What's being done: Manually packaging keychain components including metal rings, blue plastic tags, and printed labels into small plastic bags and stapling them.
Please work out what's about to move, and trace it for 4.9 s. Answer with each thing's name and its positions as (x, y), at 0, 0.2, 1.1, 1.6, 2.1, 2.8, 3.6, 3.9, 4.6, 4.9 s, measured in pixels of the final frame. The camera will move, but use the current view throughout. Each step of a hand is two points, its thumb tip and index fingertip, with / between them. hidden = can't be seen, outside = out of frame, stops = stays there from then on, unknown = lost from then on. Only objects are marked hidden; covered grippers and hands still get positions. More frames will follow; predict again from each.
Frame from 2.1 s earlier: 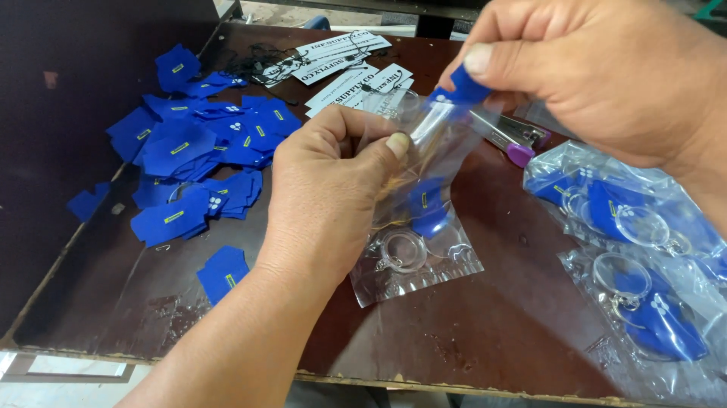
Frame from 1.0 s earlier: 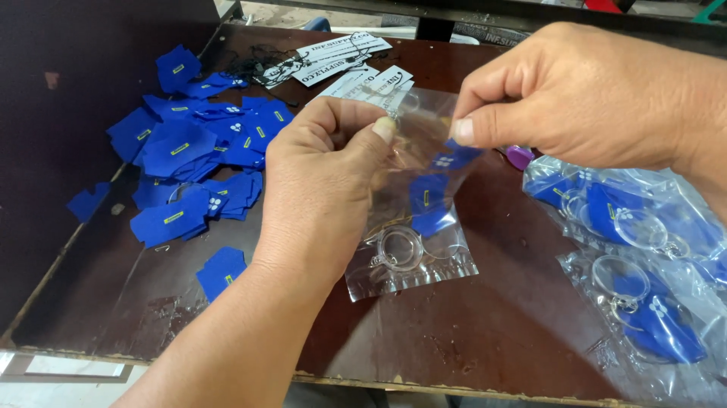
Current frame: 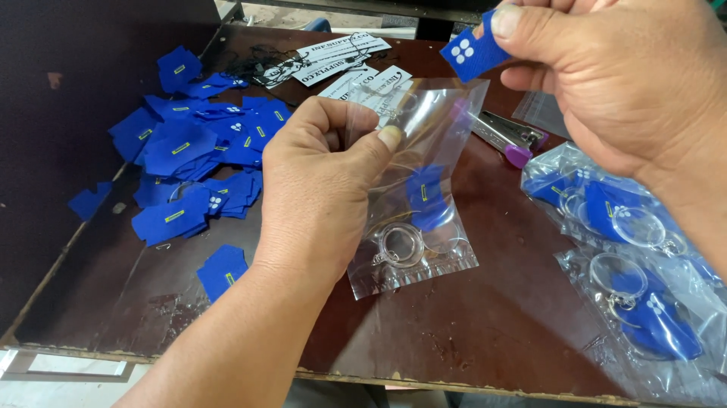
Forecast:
blue tag with four white dots: (477, 50) (470, 67) (455, 102) (468, 70) (474, 71) (477, 78) (484, 66) (480, 68) (471, 107) (464, 119)
left hand: (394, 131)/(377, 131) (399, 135)/(377, 130) (395, 135)/(384, 132) (393, 134)/(378, 134) (395, 136)/(379, 134) (402, 148)/(376, 142) (397, 149)/(370, 139) (396, 149)/(372, 135) (403, 148)/(379, 134) (409, 150)/(384, 136)
right hand: (497, 19)/(506, 7) (482, 39)/(482, 50) (477, 67)/(476, 82) (497, 24)/(497, 37) (500, 22)/(500, 50) (498, 36)/(505, 57) (508, 12)/(489, 41) (503, 16)/(496, 31) (478, 55)/(468, 74) (458, 75)/(462, 95)

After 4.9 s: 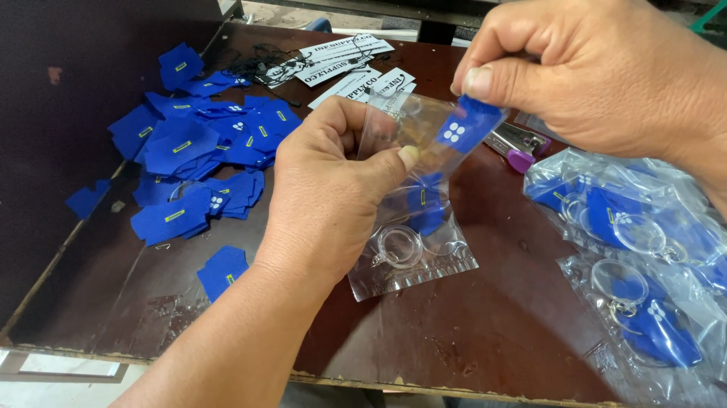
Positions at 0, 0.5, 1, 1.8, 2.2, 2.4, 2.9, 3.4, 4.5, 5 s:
clear plastic bag with keychain and blue tag: (418, 197) (412, 187) (409, 171) (433, 178) (427, 188) (435, 175) (446, 195) (428, 194) (433, 190) (436, 194)
blue tag with four white dots: (469, 124) (439, 106) (443, 86) (481, 148) (479, 167) (480, 152) (475, 199) (467, 192) (437, 231) (436, 230)
left hand: (415, 154)/(390, 139) (396, 129)/(377, 121) (397, 104)/(377, 99) (344, 143)/(340, 139) (355, 164)/(328, 136) (421, 185)/(359, 107) (426, 159)/(386, 171) (350, 158)/(329, 130) (401, 167)/(403, 178) (406, 173)/(406, 182)
right hand: (465, 79)/(468, 100) (461, 103)/(449, 109) (463, 77)/(438, 63) (479, 97)/(472, 104) (481, 100)/(476, 110) (489, 92)/(497, 96) (651, 109)/(488, 100) (465, 150)/(458, 140) (461, 189)/(448, 172) (462, 193)/(453, 148)

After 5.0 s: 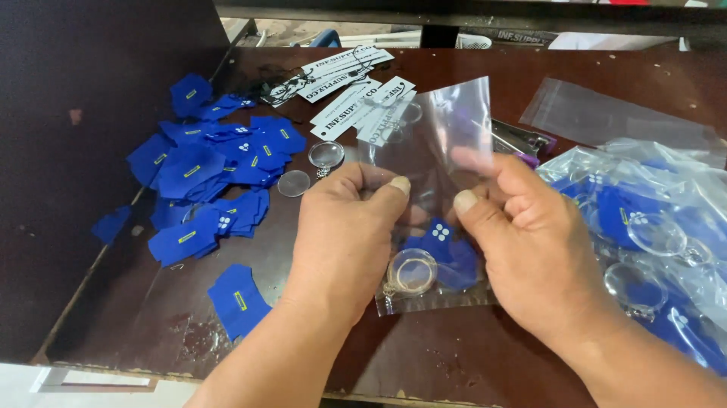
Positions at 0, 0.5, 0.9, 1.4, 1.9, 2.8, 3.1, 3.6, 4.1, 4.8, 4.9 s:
clear plastic bag with keychain and blue tag: (434, 204) (417, 228) (425, 261) (437, 257) (435, 259) (449, 243) (444, 219) (445, 225) (434, 235) (442, 245) (451, 250)
blue tag with four white dots: (436, 240) (438, 243) (433, 287) (447, 276) (448, 284) (466, 264) (456, 256) (464, 234) (439, 256) (454, 251) (465, 244)
left hand: (401, 186)/(402, 194) (377, 136)/(414, 179) (423, 215)/(422, 205) (423, 208)/(419, 215) (427, 222)/(414, 234) (405, 175)/(411, 177) (375, 145)/(376, 160) (351, 109)/(409, 175) (407, 175)/(402, 194) (412, 187)/(426, 174) (415, 194)/(433, 173)
right hand: (462, 201)/(451, 156) (449, 218)/(423, 187) (468, 168)/(431, 180) (450, 190)/(440, 184) (445, 179)/(454, 185) (463, 198)/(430, 178) (458, 210)/(428, 180) (480, 195)/(449, 168) (505, 149)/(450, 148) (454, 192)/(434, 180) (463, 193)/(443, 178)

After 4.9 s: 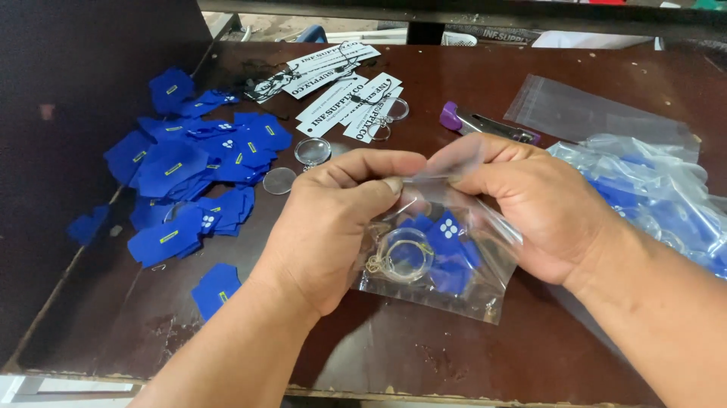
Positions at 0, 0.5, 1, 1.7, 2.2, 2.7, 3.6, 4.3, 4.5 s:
clear plastic bag with keychain and blue tag: (438, 244) (429, 261) (421, 253) (429, 260) (421, 262) (418, 253) (430, 273) (416, 261) (416, 249)
blue tag with four white dots: (452, 238) (424, 253) (429, 256) (429, 257) (423, 259) (419, 252) (434, 268) (423, 258) (417, 250)
left hand: (401, 188)/(419, 167) (382, 202)/(413, 190) (403, 149)/(409, 191) (404, 200)/(400, 220) (391, 203)/(398, 218) (383, 198)/(393, 211) (372, 227)/(404, 210) (396, 198)/(391, 218) (385, 194)/(383, 213)
right hand: (449, 187)/(430, 173) (469, 141)/(420, 183) (425, 201)/(425, 159) (435, 199)/(415, 197) (447, 183)/(432, 166) (462, 105)/(463, 81) (432, 212)/(425, 205) (434, 206)/(419, 200) (476, 113)/(472, 92)

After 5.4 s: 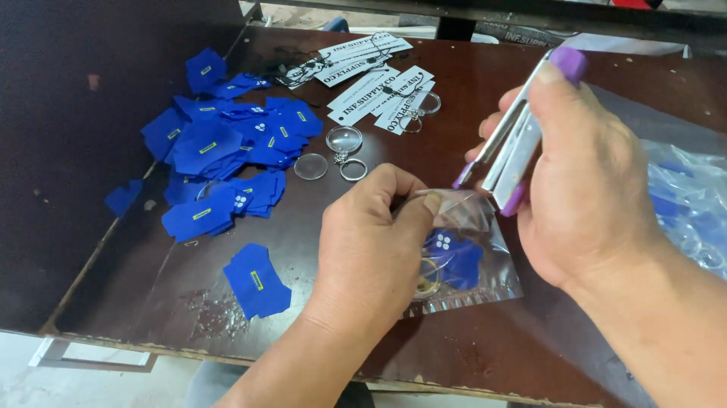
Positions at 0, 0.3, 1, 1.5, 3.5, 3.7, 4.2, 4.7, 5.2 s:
clear plastic bag with keychain and blue tag: (459, 255) (459, 263) (457, 274) (467, 274) (584, 248) stops
blue tag with four white dots: (452, 249) (454, 255) (464, 256) (469, 254) (612, 237) stops
purple and steel stapler: (520, 134) (490, 141) (465, 154) (456, 155) (478, 168) stops
empty clear plastic bag: (630, 123) (630, 123) (630, 123) (630, 123) hidden (572, 257) (467, 161) (429, 260) (453, 281)
left hand: (426, 201)/(427, 214) (433, 205)/(431, 219) (444, 214)/(446, 223) (432, 218)/(435, 225) (442, 207)/(442, 184) (493, 231)/(457, 133) (464, 142)/(430, 114) (411, 184)/(387, 222) (418, 217)/(410, 220)
right hand: (546, 72)/(505, 104) (481, 84)/(485, 121) (489, 73)/(460, 137) (476, 72)/(450, 134) unknown

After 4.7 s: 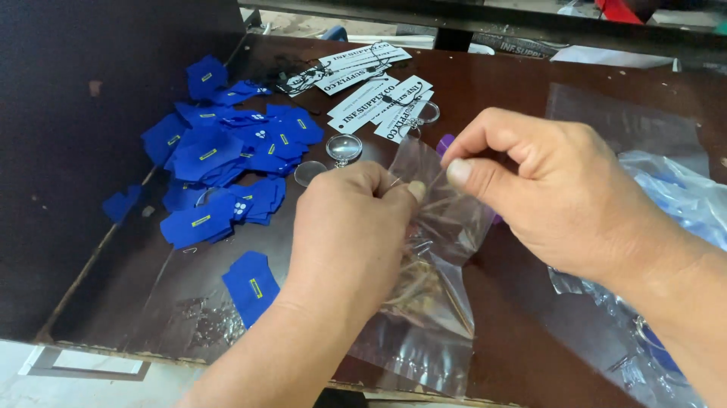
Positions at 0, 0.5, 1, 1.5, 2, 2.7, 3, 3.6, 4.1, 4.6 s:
empty clear plastic bag: (429, 263) (452, 278) (449, 272) (433, 271) (387, 249) (452, 253) (454, 273) (452, 288) (452, 237) (450, 238)
clear round keychain with metal ring: (425, 114) (425, 114) (425, 114) (425, 114) (419, 120) (552, 49) (528, 106) (517, 93) (489, 100) (480, 118)
left hand: (412, 188)/(389, 225) (419, 221)/(411, 223) (405, 212)/(410, 212) (402, 222)/(419, 213) (402, 191)/(392, 233) (406, 187)/(401, 228) (408, 201)/(419, 217) (423, 217)/(419, 222) (417, 179)/(420, 186) (419, 181)/(427, 187)
right hand: (459, 166)/(454, 176) (455, 202)/(448, 206) (437, 201)/(440, 232) (432, 195)/(401, 208) (394, 124)/(427, 107) (540, 46)/(545, 47) (522, 122)/(507, 105) (520, 109)/(494, 81) (504, 107)/(482, 102) (498, 115)/(484, 100)

